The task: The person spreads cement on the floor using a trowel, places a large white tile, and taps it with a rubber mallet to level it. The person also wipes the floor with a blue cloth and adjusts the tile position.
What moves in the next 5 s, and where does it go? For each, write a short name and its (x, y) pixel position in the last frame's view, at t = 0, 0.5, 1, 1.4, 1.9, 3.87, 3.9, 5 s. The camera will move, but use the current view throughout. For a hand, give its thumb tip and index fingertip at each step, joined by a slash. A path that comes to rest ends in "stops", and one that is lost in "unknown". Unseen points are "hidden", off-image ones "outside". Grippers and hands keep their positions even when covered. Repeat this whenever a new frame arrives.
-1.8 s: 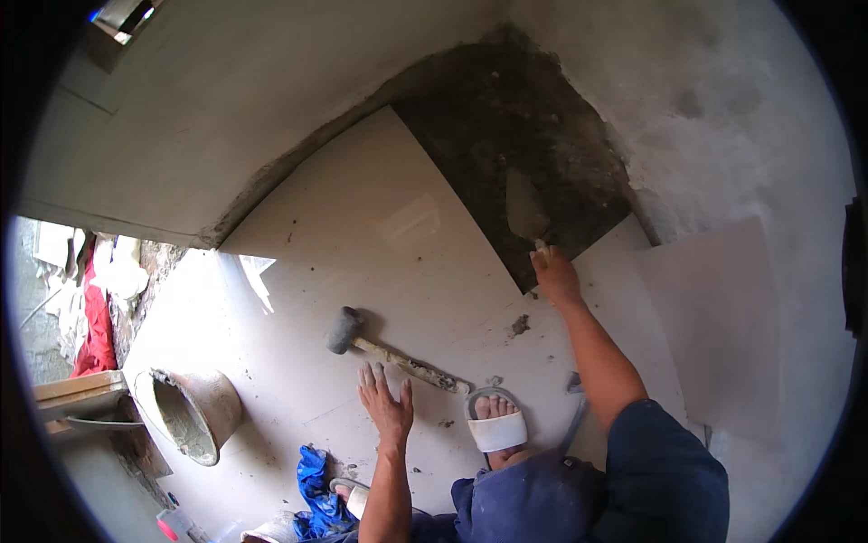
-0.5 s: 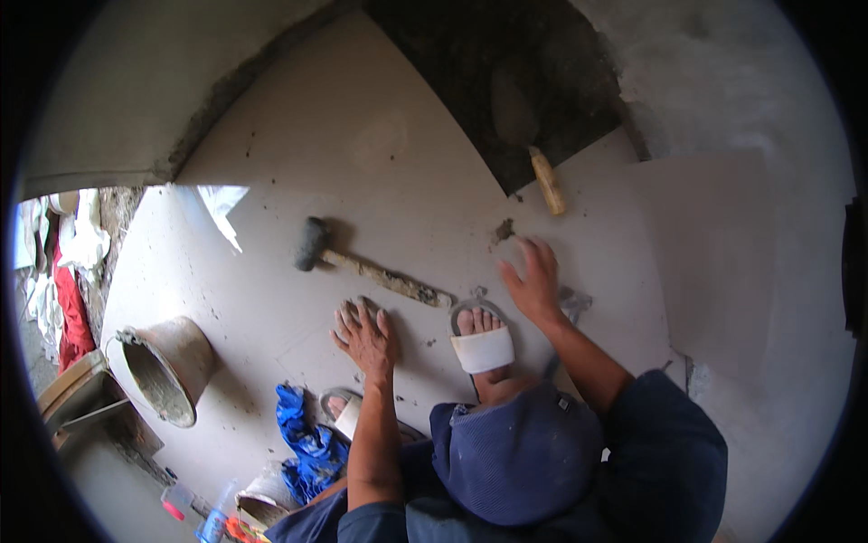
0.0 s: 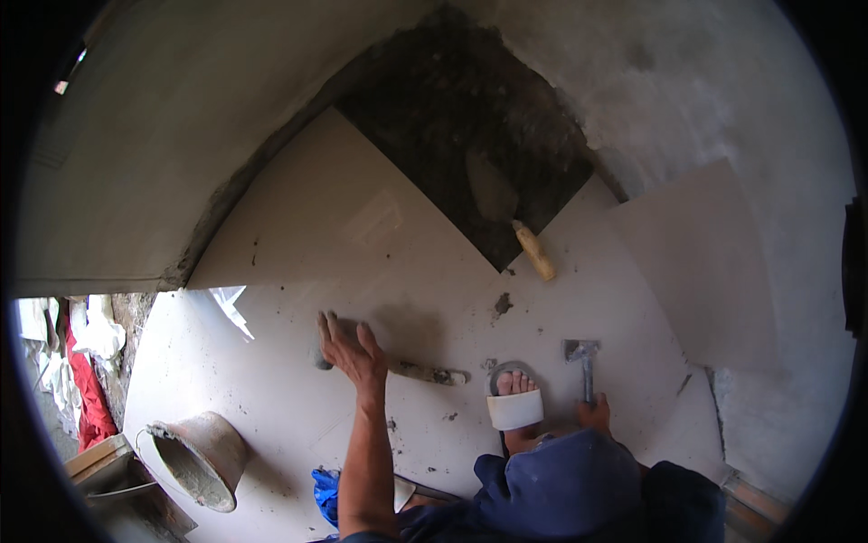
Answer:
small metal hatchet hammer: (587, 377) (507, 93) (472, 51) (474, 55) (445, 74) (459, 48) (461, 46) (495, 26)
left hand: (363, 328)/(332, 316) (382, 224)/(350, 208) (383, 229)/(351, 213) unknown
right hand: (578, 402)/(588, 398) (520, 131)/(529, 143) (483, 69)/(495, 82) (479, 67)/(491, 86) (465, 95)/(483, 94) (470, 66)/(492, 74) (471, 67)/(491, 77) (477, 53)/(469, 68)

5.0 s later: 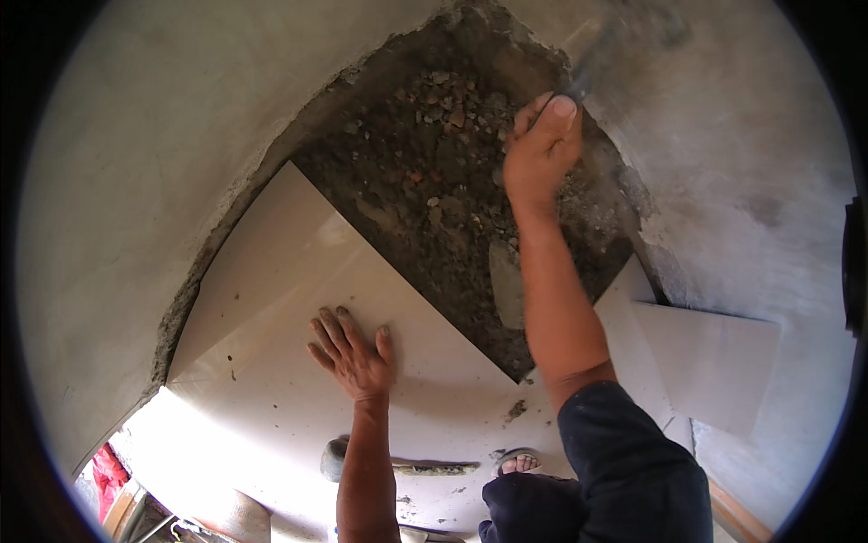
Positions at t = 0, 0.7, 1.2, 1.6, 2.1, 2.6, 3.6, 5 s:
small metal hatchet hammer: (586, 75) (553, 108) (466, 87) (476, 114) (352, 166) (402, 189) (441, 131) (469, 94)
right hand: (529, 96)/(508, 110) (504, 101)/(480, 123) (469, 80)/(467, 107) (470, 85)/(414, 97) (406, 95)/(356, 124) (432, 121)/(384, 147) (465, 139)/(493, 118) (477, 107)/(510, 124)

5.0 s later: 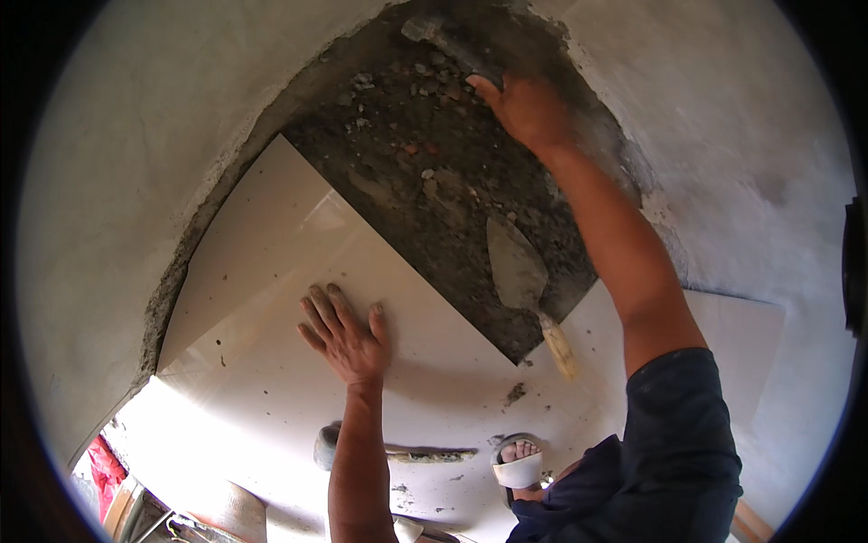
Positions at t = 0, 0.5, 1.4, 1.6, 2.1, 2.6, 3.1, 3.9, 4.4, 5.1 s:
small metal hatchet hammer: (467, 57) (604, 314) (602, 389) (604, 386) (610, 474) stops
rubber mallet with wooden handle: (389, 452) (389, 452) (389, 452) (389, 452) (380, 441) (414, 428) (604, 357) (505, 383) (502, 378) (571, 366)
right hand: (473, 80)/(507, 99) (593, 331)/(599, 335) (591, 387)/(597, 389) (593, 381)/(601, 379) (534, 362)/(554, 346) (468, 430)/(476, 404) (583, 395)/(589, 382) (521, 408)/(531, 394) (520, 402)/(534, 390) (558, 399)/(563, 395)

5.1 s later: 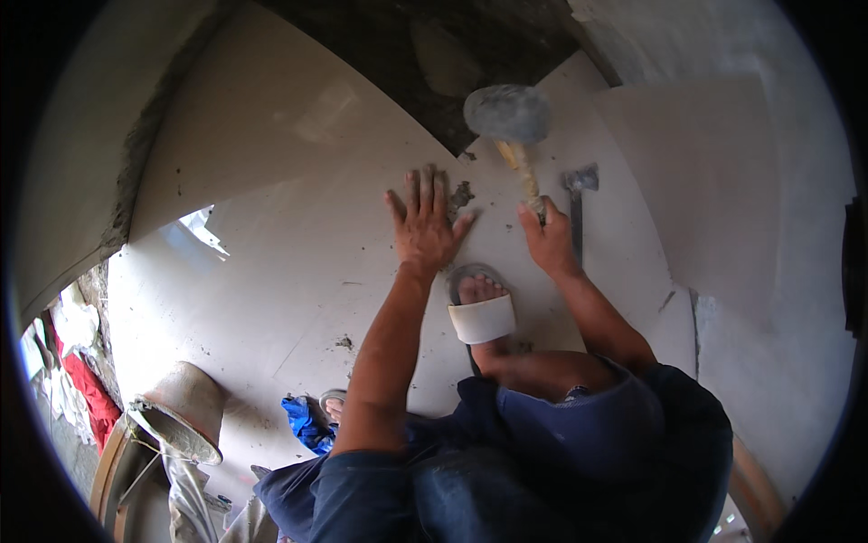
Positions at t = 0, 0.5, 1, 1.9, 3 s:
rubber mallet with wooden handle: (519, 152) (523, 145) (481, 183) (400, 221) (287, 251)
left hand: (463, 216)/(432, 174) (483, 221)/(451, 185) (346, 298)/(307, 297) (310, 343)/(288, 358) (234, 285)/(212, 302)
right hand: (517, 209)/(526, 214) (526, 202)/(534, 212) (501, 226)/(509, 230) (443, 251)/(455, 244) (342, 262)/(351, 242)

